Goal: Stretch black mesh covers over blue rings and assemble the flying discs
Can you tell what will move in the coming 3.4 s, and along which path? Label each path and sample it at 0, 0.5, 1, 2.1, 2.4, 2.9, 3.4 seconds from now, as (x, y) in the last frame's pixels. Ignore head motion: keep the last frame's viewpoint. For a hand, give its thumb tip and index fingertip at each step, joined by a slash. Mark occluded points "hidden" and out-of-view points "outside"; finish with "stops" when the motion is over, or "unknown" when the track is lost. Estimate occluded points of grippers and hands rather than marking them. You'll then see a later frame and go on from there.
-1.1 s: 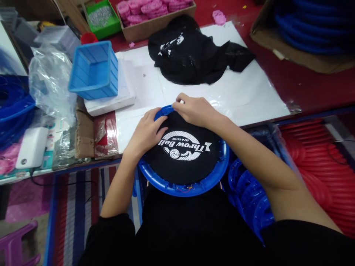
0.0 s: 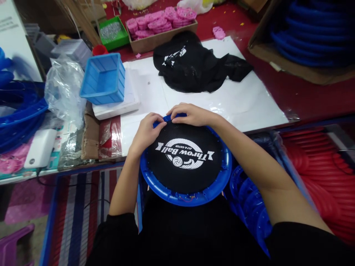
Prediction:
blue ring with black Throw Ball mesh: (185, 157) (185, 157) (186, 158) (185, 159) (182, 142) (187, 138) (184, 140)
left hand: (164, 122)/(164, 124) (163, 122)/(164, 126) (168, 127)/(168, 124) (166, 132)/(167, 121) (157, 165)/(136, 154) (170, 170)/(147, 151) (171, 167)/(153, 153)
right hand: (172, 122)/(171, 122) (171, 118)/(171, 121) (172, 118)/(169, 121) (172, 124)/(169, 127) (179, 112)/(177, 111) (209, 107)/(208, 104) (213, 106)/(208, 105)

